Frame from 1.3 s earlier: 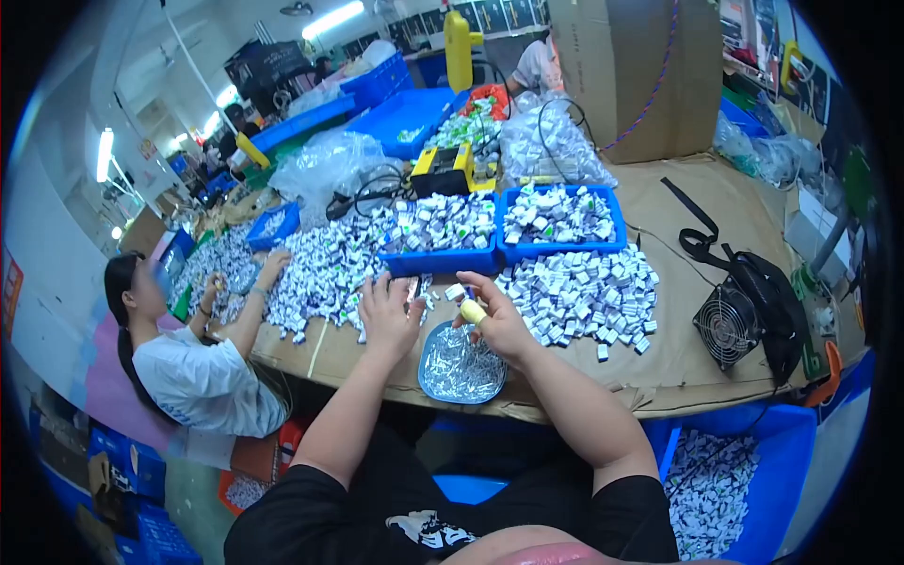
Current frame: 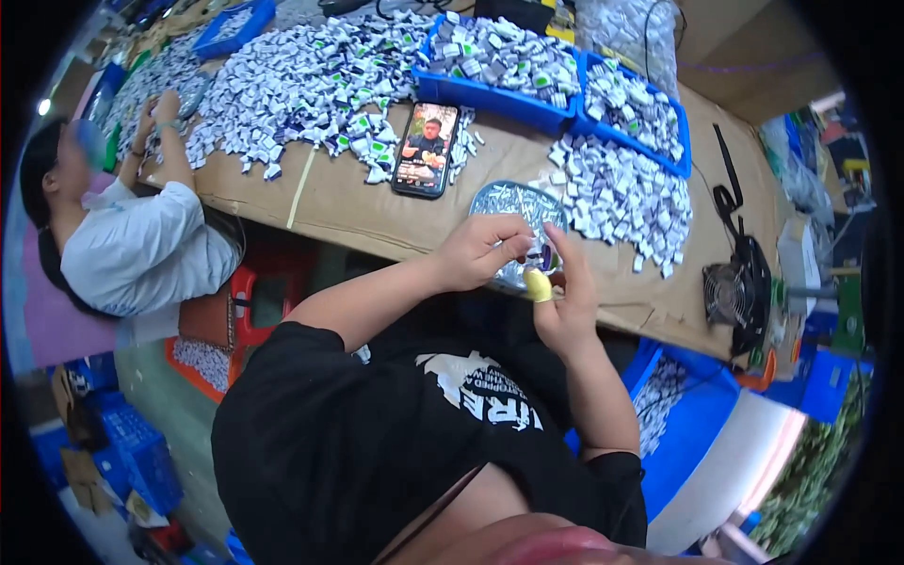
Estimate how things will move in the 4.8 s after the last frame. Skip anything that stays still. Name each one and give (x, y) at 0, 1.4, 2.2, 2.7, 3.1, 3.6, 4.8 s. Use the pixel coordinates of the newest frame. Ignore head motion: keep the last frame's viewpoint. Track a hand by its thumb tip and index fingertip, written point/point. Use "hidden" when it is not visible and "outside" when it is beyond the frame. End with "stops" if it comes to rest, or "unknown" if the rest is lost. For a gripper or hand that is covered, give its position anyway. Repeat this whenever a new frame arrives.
white and purple plastic toy part with green patch: (545, 258) (486, 250) (617, 281) (588, 297) (544, 315) (508, 252) (529, 199)
left hand: (528, 244)/(528, 247) (476, 219)/(491, 248) (625, 260)/(600, 278) (594, 287)/(572, 300) (533, 303)/(529, 321) (501, 237)/(506, 257) (518, 198)/(524, 195)
right hand: (536, 271)/(544, 231) (482, 282)/(482, 235) (613, 294)/(624, 269) (570, 324)/(596, 279) (518, 340)/(545, 306) (498, 272)/(510, 232) (539, 215)/(537, 187)

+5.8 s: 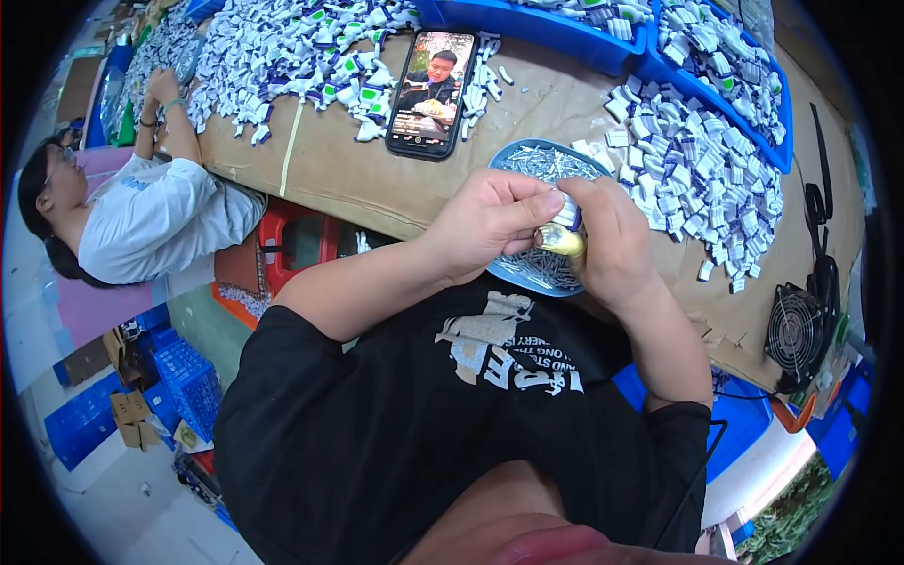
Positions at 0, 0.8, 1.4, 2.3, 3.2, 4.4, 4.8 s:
white and purple plastic toy part with green patch: (564, 212) (669, 83) hidden hidden hidden hidden hidden
white and purple plastic toy part with green patch: hidden hidden (377, 122) (586, 226) (595, 215) (588, 212) (585, 210)
left hand: (558, 193)/(568, 213) (361, 139)/(358, 110) (369, 131)/(367, 112) (576, 237)/(582, 213) (585, 232)/(583, 208) (576, 225)/(580, 205) (575, 225)/(578, 202)
right hand: (570, 218)/(566, 183) (659, 109)/(664, 63) (558, 246)/(549, 207) outside outside outside outside

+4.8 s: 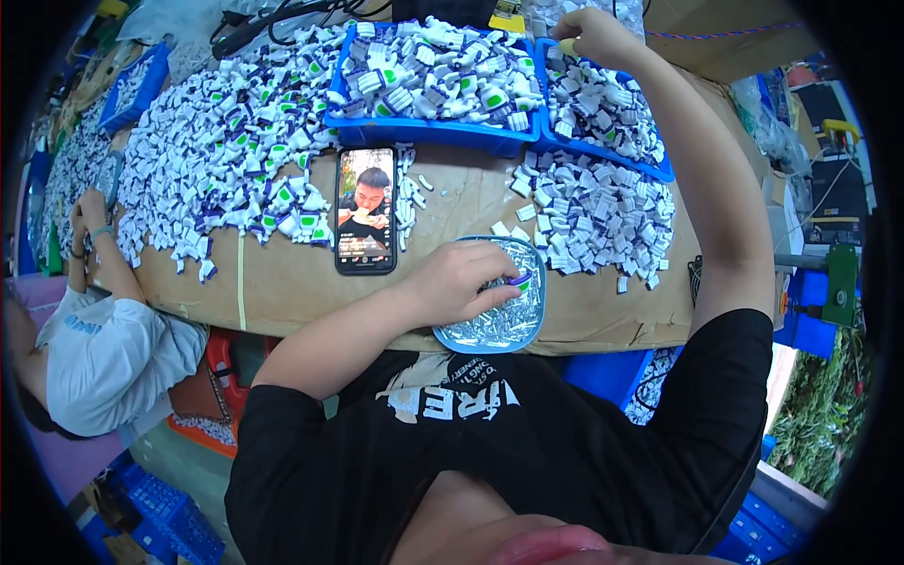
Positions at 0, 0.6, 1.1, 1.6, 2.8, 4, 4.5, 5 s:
white and purple plastic toy part with green patch: (518, 282) (492, 219) (504, 217) (496, 203) (506, 227) (541, 174) (574, 179) (518, 208)
left hand: (514, 297)/(511, 278) (493, 237)/(479, 225) (491, 233)/(488, 215) (484, 226)/(479, 210) (490, 246)/(488, 234) (428, 187)/(423, 177) (432, 175)/(422, 165) (486, 195)/(499, 204)
right hand: (568, 50)/(563, 38) (501, 307)/(471, 282) (503, 295)/(475, 288) (493, 302)/(476, 299) (498, 264)/(503, 262) (538, 213)/(548, 163) (545, 212)/(579, 165) (515, 232)/(516, 186)

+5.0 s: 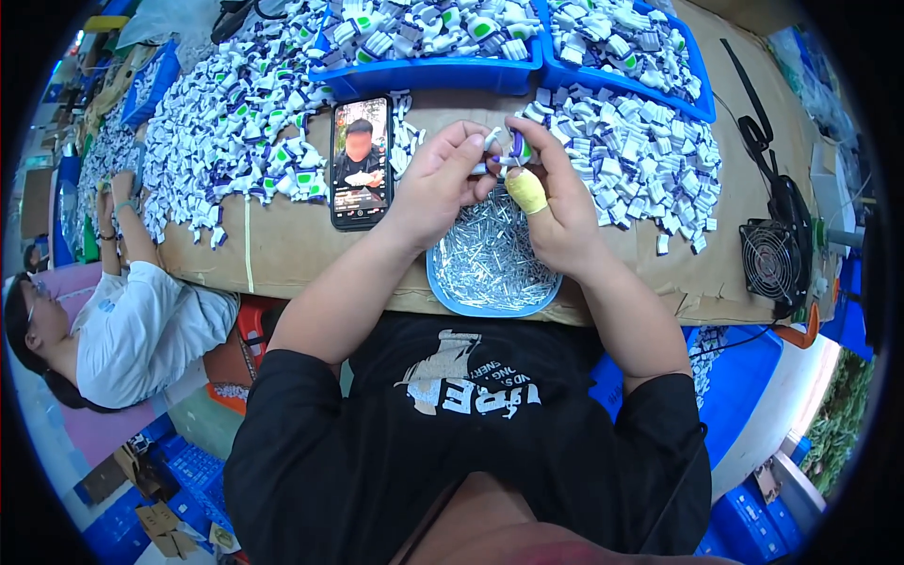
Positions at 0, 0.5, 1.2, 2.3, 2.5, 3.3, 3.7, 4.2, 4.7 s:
white and purple plastic toy part with green patch: (517, 147) (520, 153) (522, 163) (505, 167) (505, 169) (512, 165) (516, 165) (509, 173) (505, 177)
left hand: (478, 135)/(497, 145) (482, 146)/(503, 155) (488, 166)/(495, 154) (476, 146)/(488, 131) (477, 146)/(480, 135) (478, 149)/(483, 136) (481, 152)/(491, 133) (480, 157)/(474, 133) (489, 154)/(500, 158)
right hand: (515, 174)/(513, 123) (524, 170)/(504, 133) (517, 178)/(503, 150) (523, 178)/(507, 154) (521, 178)/(506, 157) (513, 183)/(514, 157) (526, 172)/(506, 137) (507, 196)/(496, 143) (507, 197)/(500, 144)

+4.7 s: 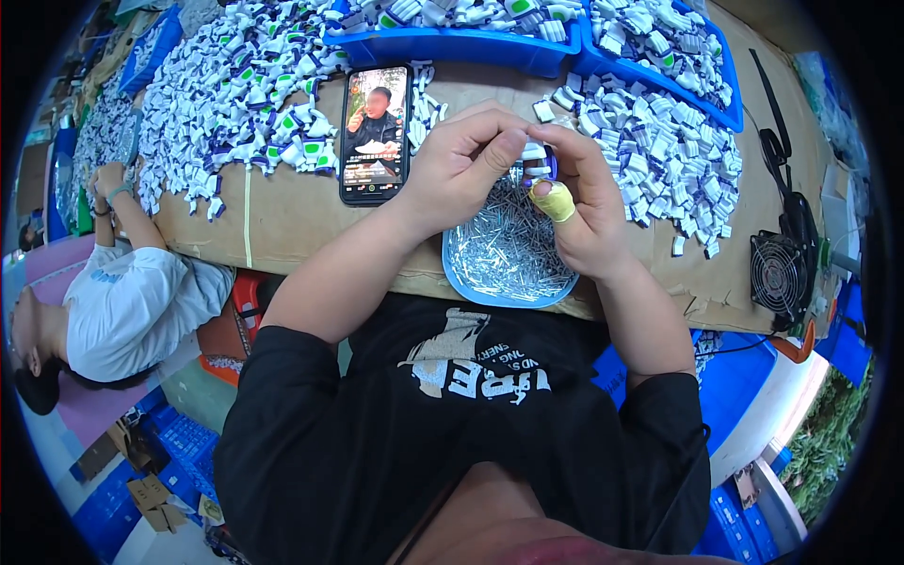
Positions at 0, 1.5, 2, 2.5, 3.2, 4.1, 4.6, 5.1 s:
white and purple plastic toy part with green patch: (537, 164) (549, 169) (543, 200) (540, 199) (547, 193) (537, 162) (649, 71) hidden
left hand: (523, 138)/(532, 142) (526, 166)/(531, 166) (530, 187)/(525, 210) (535, 180)/(524, 203) (503, 153)/(543, 194) (518, 187)/(512, 161) (292, 91)/(278, 81) (298, 98)/(291, 96)
right hand: (538, 185)/(536, 128) (534, 208)/(549, 144) (531, 250)/(545, 178) (513, 259)/(529, 167) (517, 232)/(538, 170) (543, 181)/(538, 152) (655, 100)/(656, 73) (649, 55)/(638, 36)

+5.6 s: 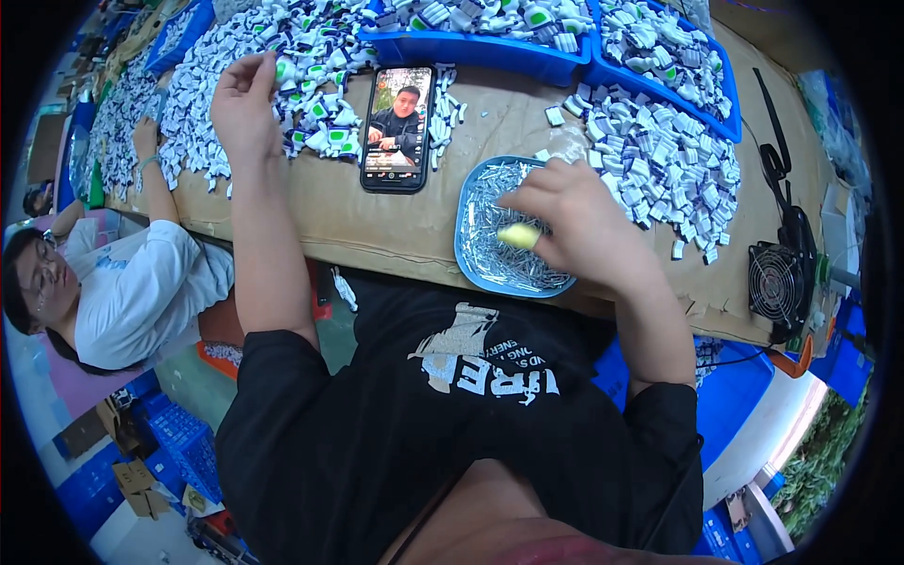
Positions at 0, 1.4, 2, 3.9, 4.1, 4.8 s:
white and purple plastic toy part with green patch: (284, 69) (591, 159) (561, 154) (556, 127) (572, 145) (678, 134)
left hand: (274, 62)/(277, 57) (588, 174)/(604, 134) (550, 148)/(554, 124) (548, 155)/(558, 145) (554, 172)/(568, 161) (460, 102)/(455, 96)
right hand: (535, 234)/(512, 208) (615, 180)/(620, 152) (599, 177)/(603, 159) (570, 177)/(572, 153) (567, 188)/(566, 121) (648, 145)/(678, 113)

